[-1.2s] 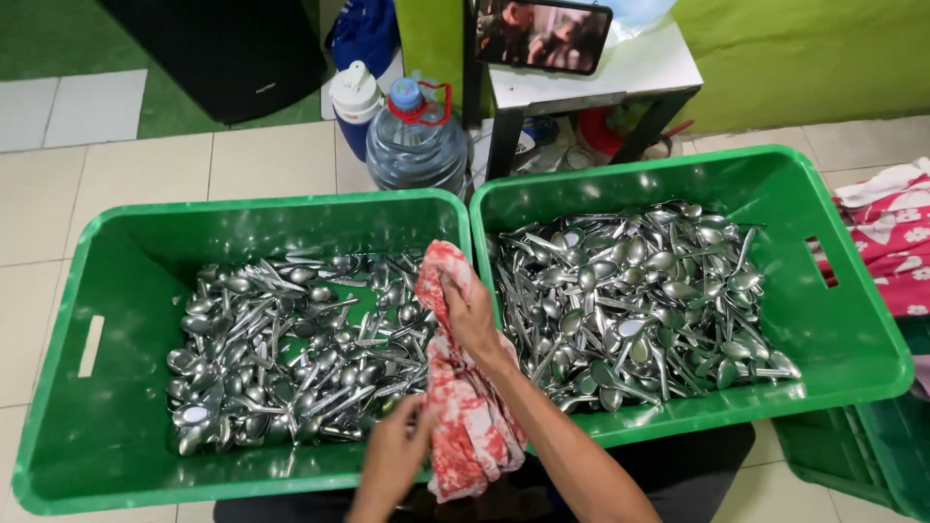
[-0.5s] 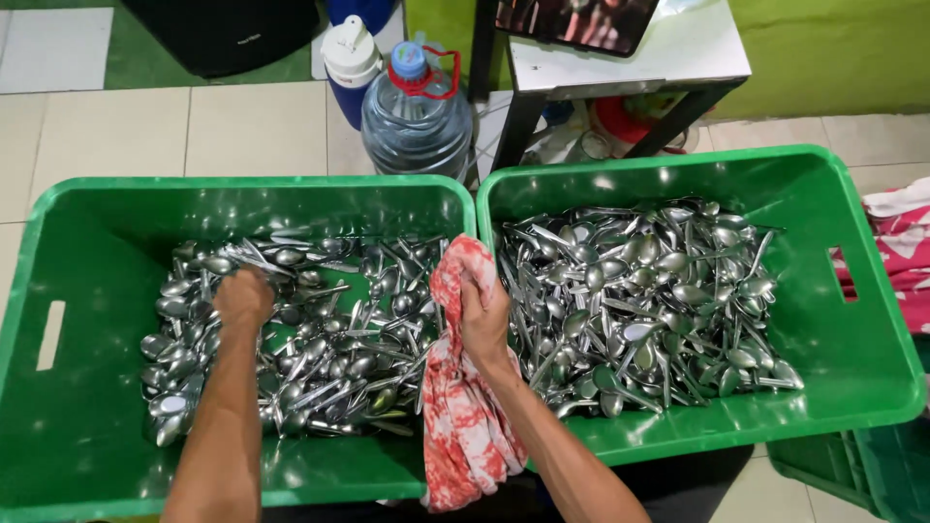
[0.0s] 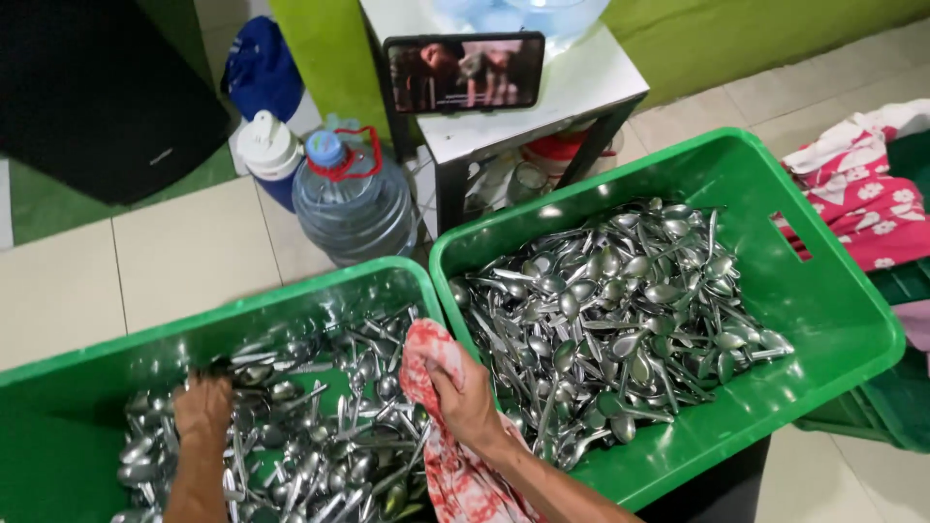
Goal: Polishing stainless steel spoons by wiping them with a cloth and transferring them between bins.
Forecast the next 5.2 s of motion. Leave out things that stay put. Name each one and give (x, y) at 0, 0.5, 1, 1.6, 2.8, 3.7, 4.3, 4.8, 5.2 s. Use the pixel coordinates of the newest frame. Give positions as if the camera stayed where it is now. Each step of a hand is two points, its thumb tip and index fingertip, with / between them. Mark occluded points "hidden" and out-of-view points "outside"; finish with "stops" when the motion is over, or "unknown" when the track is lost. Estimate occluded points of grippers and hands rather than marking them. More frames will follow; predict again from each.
red and white cloth: (458, 453) (467, 462) (484, 501) (484, 501) (479, 494) (488, 510) (484, 503) (478, 495) (479, 497)
stainless steel spoon: hidden hidden (348, 427) (355, 424) (371, 446) (363, 454) (354, 437) (378, 470) (365, 465)
left hand: (219, 391)/(225, 387) (218, 413)/(223, 432) (354, 449)/(371, 450) (372, 467)/(383, 468) (375, 464)/(392, 457) (366, 463)/(379, 461) (370, 479)/(374, 470) (372, 475)/(386, 474) (364, 474)/(386, 472)
right hand: (431, 365)/(415, 347) (427, 364)/(416, 345) (376, 421)/(375, 395) (361, 428)/(386, 413) (360, 437)/(375, 407) (377, 439)/(360, 432) (371, 436)/(360, 420) (389, 403)/(385, 409) (389, 414)/(376, 414)

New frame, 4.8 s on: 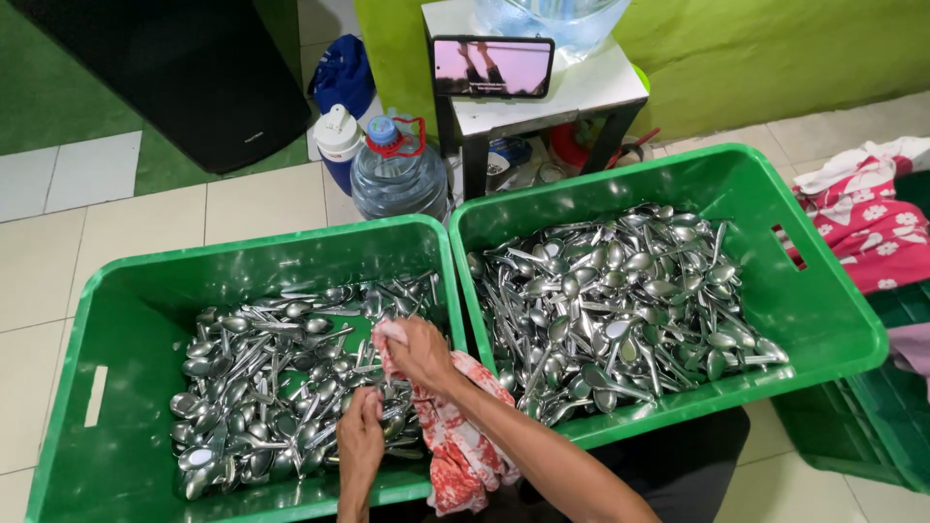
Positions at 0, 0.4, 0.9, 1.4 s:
red and white cloth: (458, 429) (458, 429) (461, 439) (446, 414)
stainless steel spoon: (376, 395) (366, 388) (362, 378) (353, 353)
left hand: (370, 396)/(383, 401) (364, 394)/(383, 397) (365, 400)/(372, 399) (356, 382)/(369, 385)
right hand: (393, 337)/(390, 342) (391, 345)/(381, 344) (365, 371)/(376, 356) (395, 327)/(384, 325)

